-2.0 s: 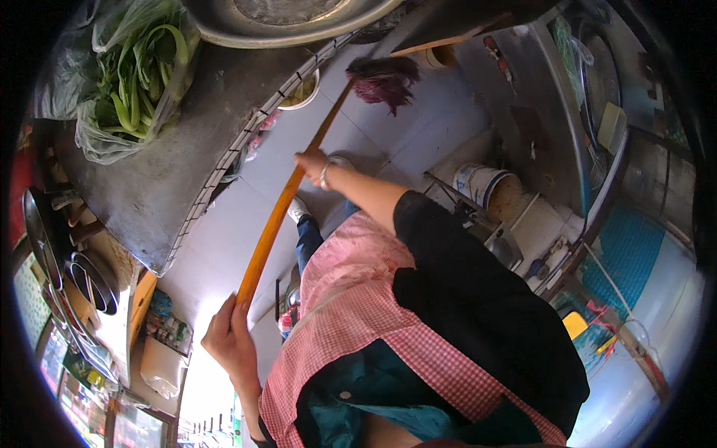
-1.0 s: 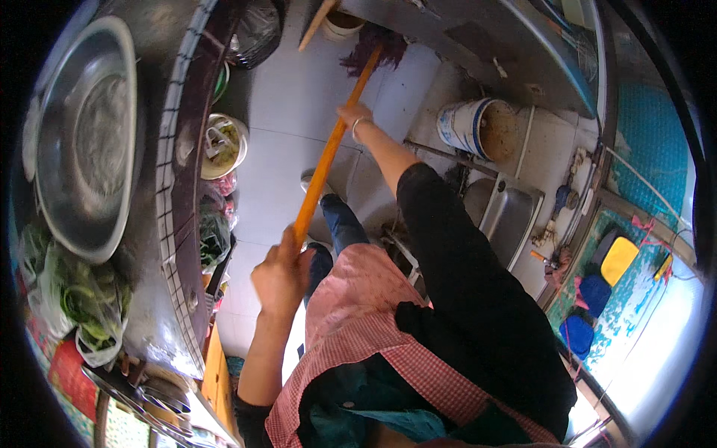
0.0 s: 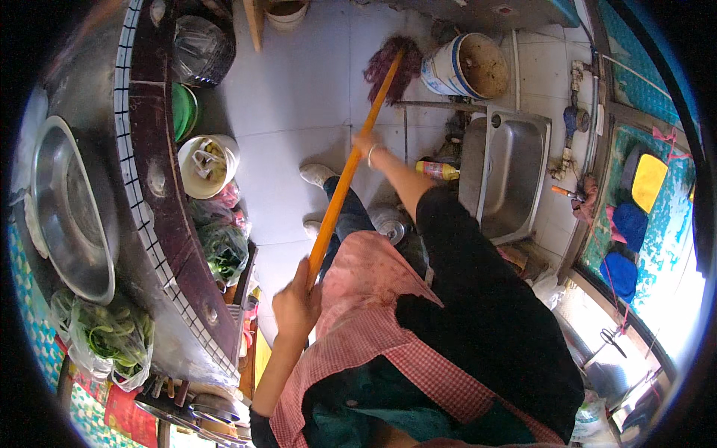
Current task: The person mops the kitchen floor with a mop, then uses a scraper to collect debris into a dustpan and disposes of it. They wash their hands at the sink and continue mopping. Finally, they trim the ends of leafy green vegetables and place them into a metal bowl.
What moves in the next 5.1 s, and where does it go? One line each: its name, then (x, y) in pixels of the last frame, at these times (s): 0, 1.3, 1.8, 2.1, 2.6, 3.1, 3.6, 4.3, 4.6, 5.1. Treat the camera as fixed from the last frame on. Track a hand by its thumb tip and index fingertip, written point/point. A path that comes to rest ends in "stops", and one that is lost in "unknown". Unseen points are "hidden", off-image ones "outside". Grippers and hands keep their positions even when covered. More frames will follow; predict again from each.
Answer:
wooden-handled mop with maroon head: (354, 159) (292, 238) (327, 236) (292, 241) (250, 256) (321, 271) (294, 256) (255, 316) (295, 334) (307, 324)
left hand: (316, 288)/(302, 258) (264, 420)/(243, 408) (261, 366)/(246, 355) (264, 394)/(248, 387) (280, 424)/(264, 423) (269, 418)/(263, 416) (283, 404)/(269, 406) outside outside (286, 446)/(275, 444)
right hand: (350, 135)/(353, 142) (270, 252)/(280, 263) (316, 220)/(319, 230) (279, 227)/(286, 239) (240, 261)/(243, 258) (304, 261)/(309, 266) (283, 232)/(289, 237) (248, 304)/(259, 304) (286, 305)/(294, 306) (304, 290)/(312, 291)

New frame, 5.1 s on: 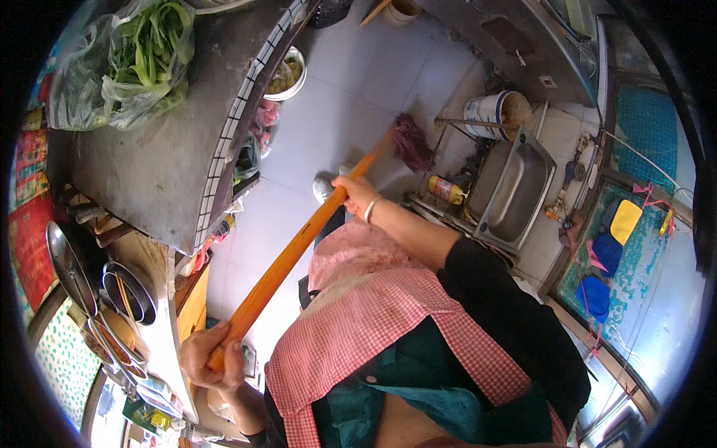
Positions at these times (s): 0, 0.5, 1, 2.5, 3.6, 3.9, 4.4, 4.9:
wooden-handled mop with maroon head: (335, 202) (313, 121) (403, 76) (605, 131) (630, 113) hidden hidden hidden
left hand: (232, 337)/(217, 327) (320, 244)/(312, 223) (426, 73)/(429, 63) (340, 132)/(325, 115) (363, 160)/(349, 156) (354, 155)/(335, 150) (278, 184)/(293, 190) (389, 248)/(401, 236)
right hand: (335, 184)/(342, 189) (300, 106)/(308, 111) (392, 69)/(388, 75) (651, 127)/(652, 139) (484, 79)/(482, 74) (449, 89)/(445, 83) (406, 58)/(403, 54) (327, 59)/(322, 56)

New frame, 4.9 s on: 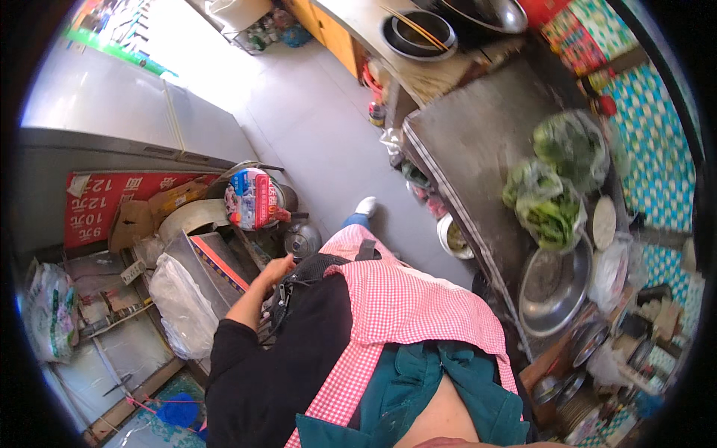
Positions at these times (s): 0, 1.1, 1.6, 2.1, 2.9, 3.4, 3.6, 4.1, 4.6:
left hand: (293, 256)/(295, 268) (222, 130)/(221, 131) (189, 90)/(189, 93) (163, 73)/(165, 78) (165, 83)/(170, 89) (164, 80)/(169, 86) (158, 81)/(163, 87) (160, 66)/(160, 69) (170, 71)/(173, 74)
right hand: (454, 281)/(458, 278) (318, 73)/(324, 73) (256, 34)/(261, 34) (242, 30)/(246, 32) (182, 44)/(183, 46) (200, 27)/(202, 28) (203, 29)/(205, 29) (181, 41)/(184, 42) (231, 36)/(236, 37)

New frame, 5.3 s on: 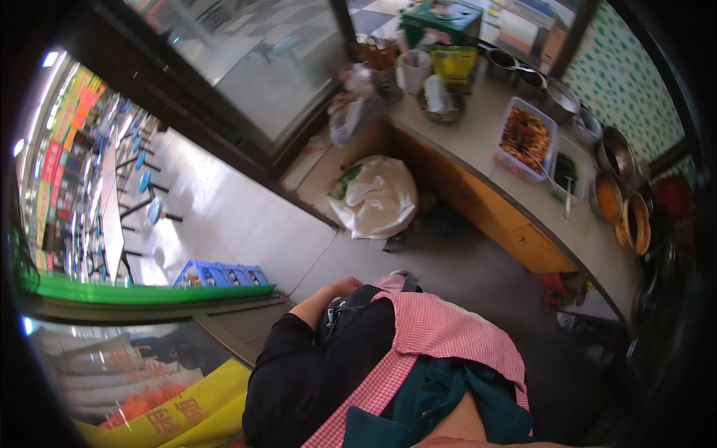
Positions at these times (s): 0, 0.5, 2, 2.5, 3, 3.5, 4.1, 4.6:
round stool with red and blue printed cover: hidden (525, 417) (503, 420) (507, 423) (545, 443) outside outside outside
left hand: (365, 293)/(365, 293) (478, 259)/(469, 265) (627, 339)/(629, 351) (630, 337)/(630, 348) (614, 365)/(613, 374) (570, 436)/(564, 445) outside (605, 415)/(604, 420)
right hand: (486, 329)/(488, 329) (476, 377)/(474, 376) (473, 409)/(467, 399) (482, 399)/(478, 399) (520, 423)/(516, 422) outside outside (575, 442)/(571, 441)

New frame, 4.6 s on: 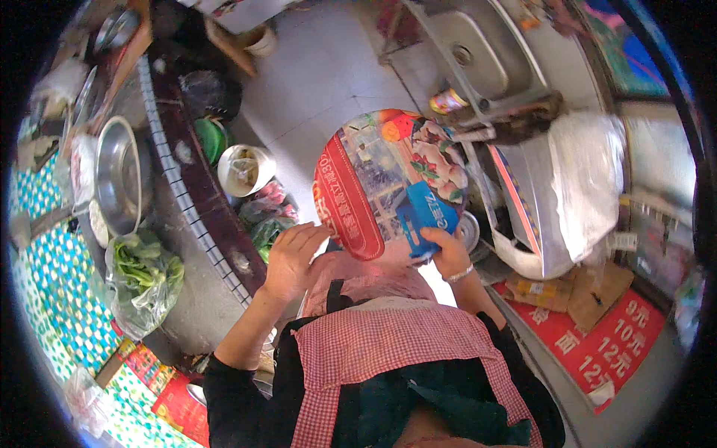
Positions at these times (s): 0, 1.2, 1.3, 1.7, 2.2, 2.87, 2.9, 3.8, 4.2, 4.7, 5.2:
round stool with red and blue printed cover: (389, 188) (329, 125) (329, 124) (333, 126) (356, 142) hidden hidden hidden hidden hidden hidden
open clear plastic bag of bok choy: (143, 278) (143, 278) (143, 278) (143, 278) (143, 278) (143, 278) (143, 278) (143, 278) (146, 274) (164, 289) (156, 307)
left hand: (327, 257)/(326, 234) (234, 292)/(209, 272) (233, 289)/(207, 269) (239, 292)/(210, 269) (247, 294)/(218, 269) (269, 312)/(257, 289) (270, 313)/(260, 291) (204, 264)/(178, 268) (178, 279)/(153, 291) (193, 285)/(181, 298) (186, 304)/(165, 310)
right hand: (424, 233)/(421, 215) (363, 134)/(361, 124) (349, 149)/(342, 140) (322, 103)/(313, 85) (347, 117)/(338, 101) (356, 114)/(359, 113) (355, 113)/(358, 113) (207, 108)/(204, 110) (134, 231)/(133, 251) (153, 249)/(146, 268) (154, 239)/(153, 248)

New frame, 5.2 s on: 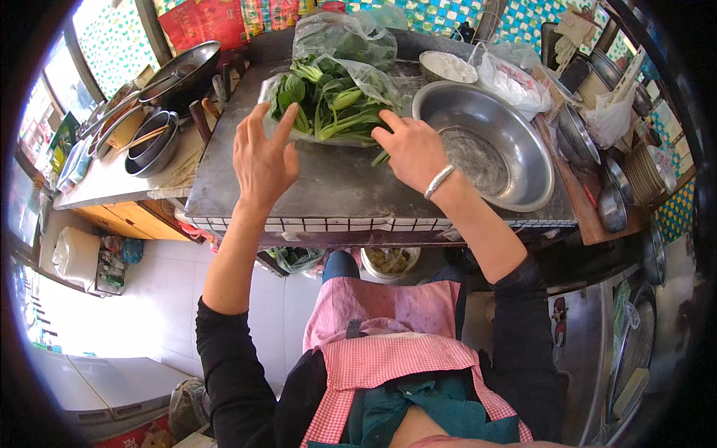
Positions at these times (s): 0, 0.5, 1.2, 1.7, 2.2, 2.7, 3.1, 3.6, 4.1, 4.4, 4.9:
head of bok choy: hidden (350, 109) (388, 113) (386, 113) (388, 124) (397, 134) (392, 142) (293, 139) (351, 146) (376, 157) (357, 98)
loose bok choy leaves: hidden hidden hidden hidden hidden hidden hidden (416, 202) (413, 153) (417, 138) (468, 162)
left hand: (287, 141)/(298, 107) (324, 130)/(322, 119) (394, 103)/(383, 73) (391, 97)/(383, 68) (371, 103)/(378, 90) (368, 121)/(383, 105) (384, 136)/(374, 114) (306, 111)/(313, 106) (364, 147)/(364, 142) (389, 143)/(391, 137) (380, 92)/(379, 82)
right hand: (394, 145)/(385, 137) (423, 172)/(417, 160) (399, 103)/(397, 74) (397, 89)/(395, 79) (397, 105)/(398, 94) (408, 118)/(407, 115) (396, 110)/(393, 104) (406, 154)/(404, 158) (418, 151)/(421, 150) (397, 146)/(405, 138) (474, 136)/(479, 134)

